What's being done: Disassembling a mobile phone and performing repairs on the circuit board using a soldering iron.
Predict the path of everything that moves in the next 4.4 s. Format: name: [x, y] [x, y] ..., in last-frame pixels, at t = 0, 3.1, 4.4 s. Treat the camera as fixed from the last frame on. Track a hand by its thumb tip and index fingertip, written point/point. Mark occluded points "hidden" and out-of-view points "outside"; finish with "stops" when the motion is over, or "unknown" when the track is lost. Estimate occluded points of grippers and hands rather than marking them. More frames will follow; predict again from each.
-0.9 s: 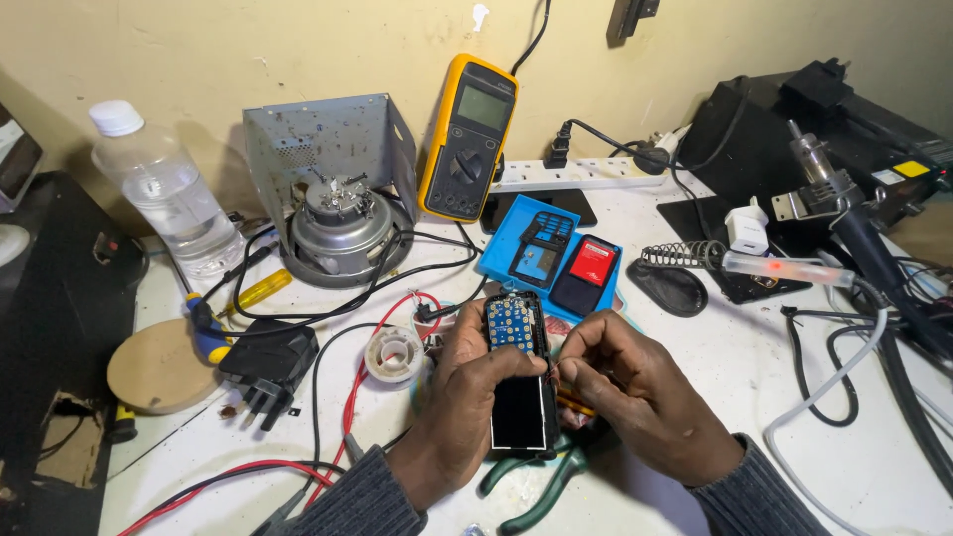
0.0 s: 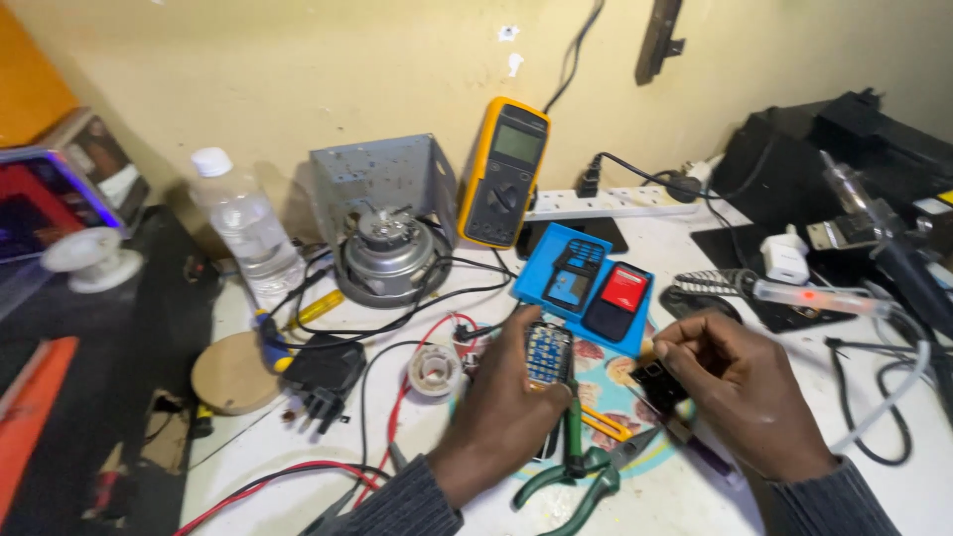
soldering iron with translucent handle: [809, 298] [704, 264] [704, 319]
left hand: [560, 386]/[536, 308] [525, 378]/[555, 359] [245, 286]/[259, 231]
right hand: [660, 346]/[651, 349] [706, 267]/[696, 271] [709, 304]/[709, 319]

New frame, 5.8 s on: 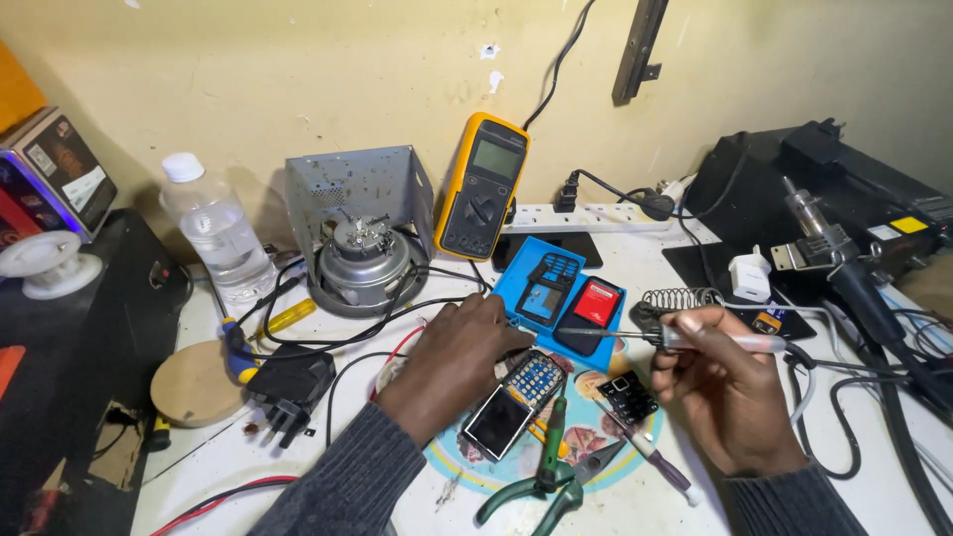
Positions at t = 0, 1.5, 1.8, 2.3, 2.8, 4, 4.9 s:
opened black mobile phone: [514, 405] [514, 405] [514, 405] [514, 405] [518, 420] [480, 301] [566, 480]
soldering iron with translucent handle: [700, 341] [865, 445] [848, 428] [825, 393] [818, 409] [526, 380] [653, 423]
flat rusty metal file: hidden [707, 403] [703, 401] [699, 401] [670, 384] stops
left hand: [469, 355]/[531, 339] [631, 391]/[673, 383] [627, 393]/[651, 400] [618, 394]/[665, 392] [543, 336]/[557, 315] [483, 356]/[444, 272] [549, 514]/[575, 442]
right hand: [683, 322]/[671, 329] [815, 418]/[819, 427] [783, 421]/[796, 447] [753, 381]/[762, 403] [762, 376]/[751, 380] [483, 432]/[495, 376] [606, 499]/[630, 420]

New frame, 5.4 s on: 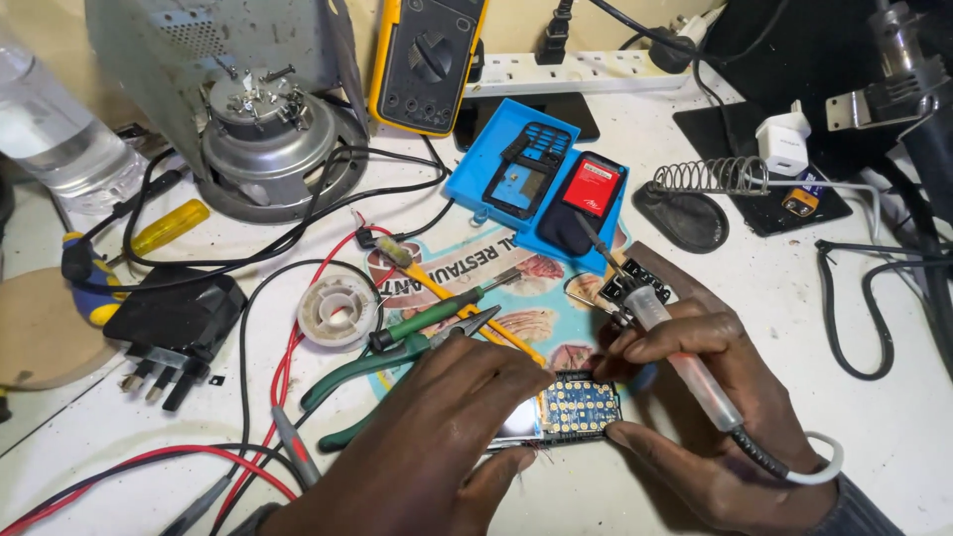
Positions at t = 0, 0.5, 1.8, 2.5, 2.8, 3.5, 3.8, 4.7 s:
opened black mobile phone: [551, 411] [553, 411] [578, 406] [592, 408] [584, 408] [574, 403] [590, 408] [565, 409]
soldering iron with translucent handle: [677, 354] [686, 349] [698, 363] [692, 373] [689, 374] [688, 374] [684, 377] [693, 372]
left hand: [520, 460]/[556, 384] [532, 457]/[564, 388] [560, 438]/[596, 420] [563, 427]/[598, 410] [560, 423]/[594, 410] [553, 430]/[598, 425] [547, 437]/[567, 457] [587, 414]/[566, 416]
right hand: [611, 423]/[639, 351] [616, 425]/[644, 345] [626, 441]/[662, 353] [621, 446]/[654, 359] [611, 448]/[650, 359] [612, 446]/[651, 364] [608, 451]/[644, 364] [605, 423]/[665, 363]

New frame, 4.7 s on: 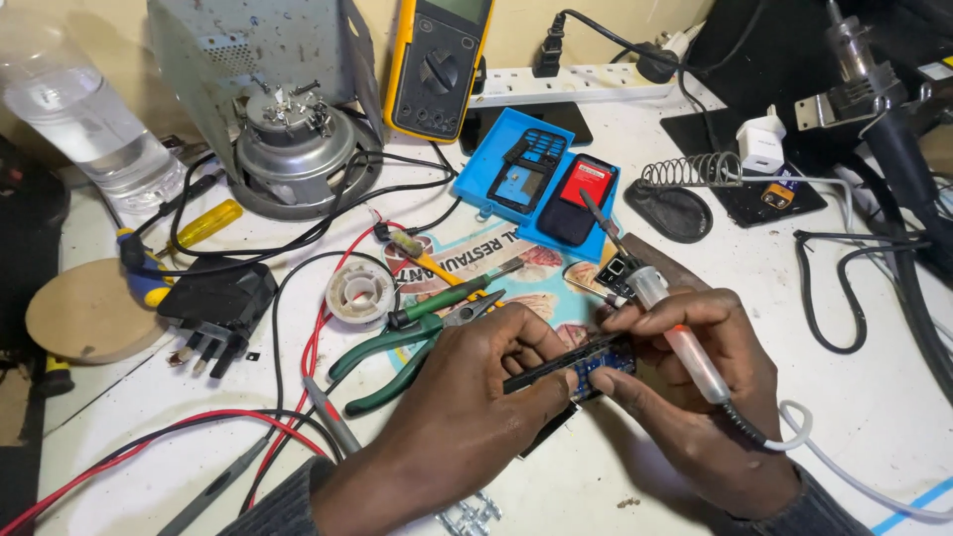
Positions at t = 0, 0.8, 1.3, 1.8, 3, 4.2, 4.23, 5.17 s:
opened black mobile phone: [566, 375] [575, 387] [570, 374] [548, 374] [581, 393] [562, 387] [564, 389] [593, 420]
soldering iron with translucent handle: [676, 333] [675, 329] [674, 331] [637, 347] [678, 402] [711, 415] [715, 417] [712, 352]
left hand: [585, 372]/[567, 376] [567, 370]/[556, 361] [522, 416]/[577, 334] [506, 415]/[545, 350] [548, 407]/[570, 394] [590, 409]/[583, 345] [584, 403]/[578, 346] [593, 423]/[587, 409]
right hand: [602, 383]/[651, 327] [598, 384]/[648, 317] [600, 379]/[646, 323] [588, 389]/[598, 336] [604, 416]/[646, 397] [662, 429]/[677, 413] [662, 436]/[675, 417] [619, 410]/[679, 340]

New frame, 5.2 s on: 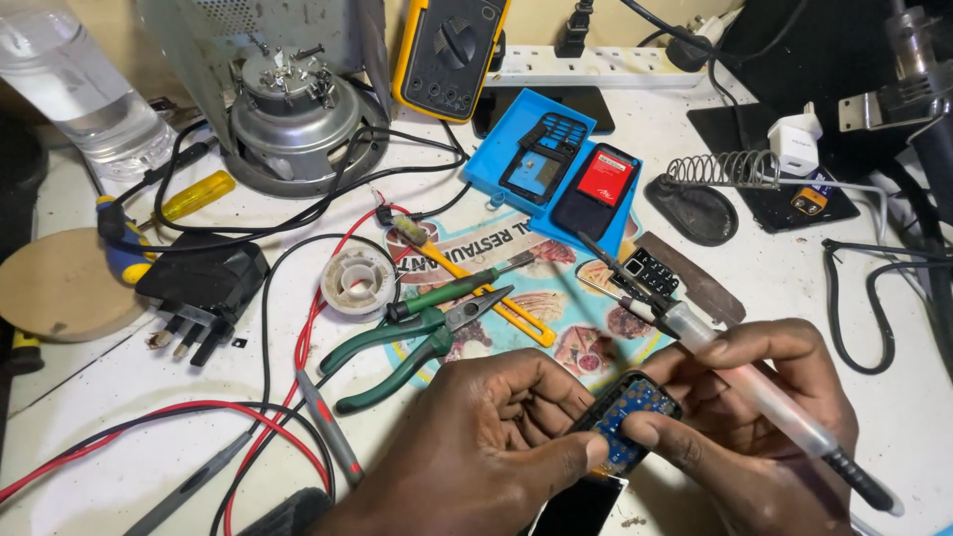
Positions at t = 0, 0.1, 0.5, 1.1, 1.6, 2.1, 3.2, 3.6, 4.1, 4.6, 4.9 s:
opened black mobile phone: [610, 447] [610, 444] [593, 437] [591, 389] [577, 374] [574, 374] [541, 348] [537, 334] [521, 327] [502, 325] [508, 322]
soldering iron with translucent handle: [744, 378] [716, 367] [709, 377] [684, 372] [791, 360] [827, 382] [662, 348] [700, 361] [637, 338] [593, 342] [611, 332]
small whitish solder spool: [359, 280] [359, 280] [359, 280] [359, 280] [359, 280] [359, 280] [421, 349] [465, 420] hidden hidden hidden
left hand: [608, 447]/[601, 431] [604, 438]/[589, 426] [591, 413]/[581, 402] [538, 453]/[584, 359] [540, 414]/[562, 323] [520, 401]/[550, 324] [417, 341]/[476, 307] [512, 392]/[504, 403] [496, 401]/[482, 400] [489, 411]/[486, 402] [506, 372]/[461, 402]
right hand: [635, 432]/[707, 361] [633, 440]/[682, 355] [611, 434]/[676, 364] [612, 399]/[650, 357] [775, 366]/[770, 305] [835, 401]/[790, 331] [594, 396]/[613, 319] [615, 377]/[656, 341] [563, 372]/[600, 330] [529, 381]/[557, 332] [554, 365]/[578, 321]

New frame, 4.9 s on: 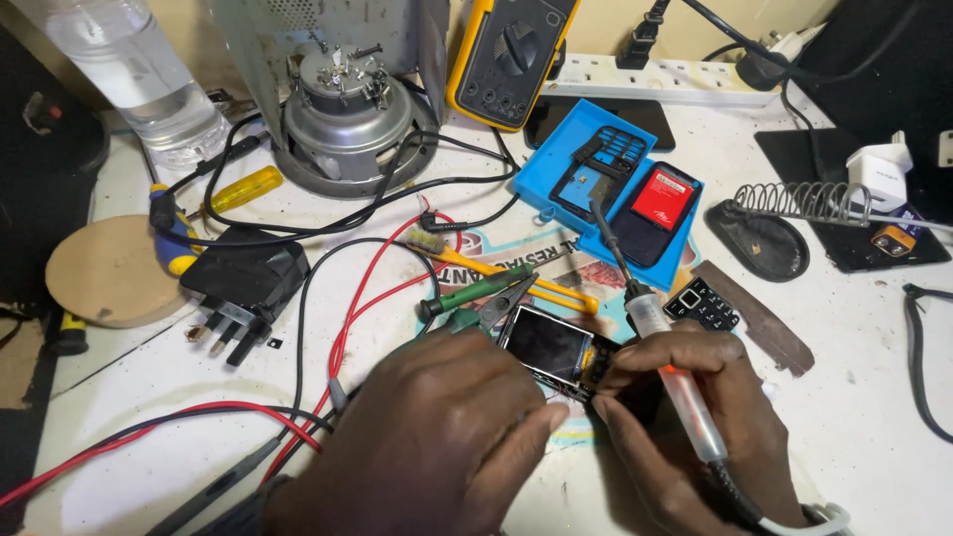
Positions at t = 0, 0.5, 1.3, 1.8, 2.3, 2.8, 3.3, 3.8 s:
opened black mobile phone: [563, 354] [582, 368] [608, 370] [639, 377] [703, 435] [690, 405] [665, 390] [656, 383]
soldering iron with translucent handle: [675, 375] [689, 357] [703, 341] [820, 341] [882, 316] [806, 327] [813, 329] [817, 323]
left hand: [561, 412]/[509, 439] [513, 380]/[547, 340] [557, 370]/[606, 306] [637, 405]/[641, 358] [694, 424]/[683, 394] [683, 389]/[655, 389] [660, 368]/[655, 377] [653, 353]/[648, 368]
right hand: [607, 404]/[638, 359] [621, 398]/[650, 340] [621, 414]/[661, 322] [707, 383]/[783, 319] [763, 344]/[840, 278] [738, 382]/[755, 297] [743, 360]/[769, 304] [712, 382]/[759, 301]

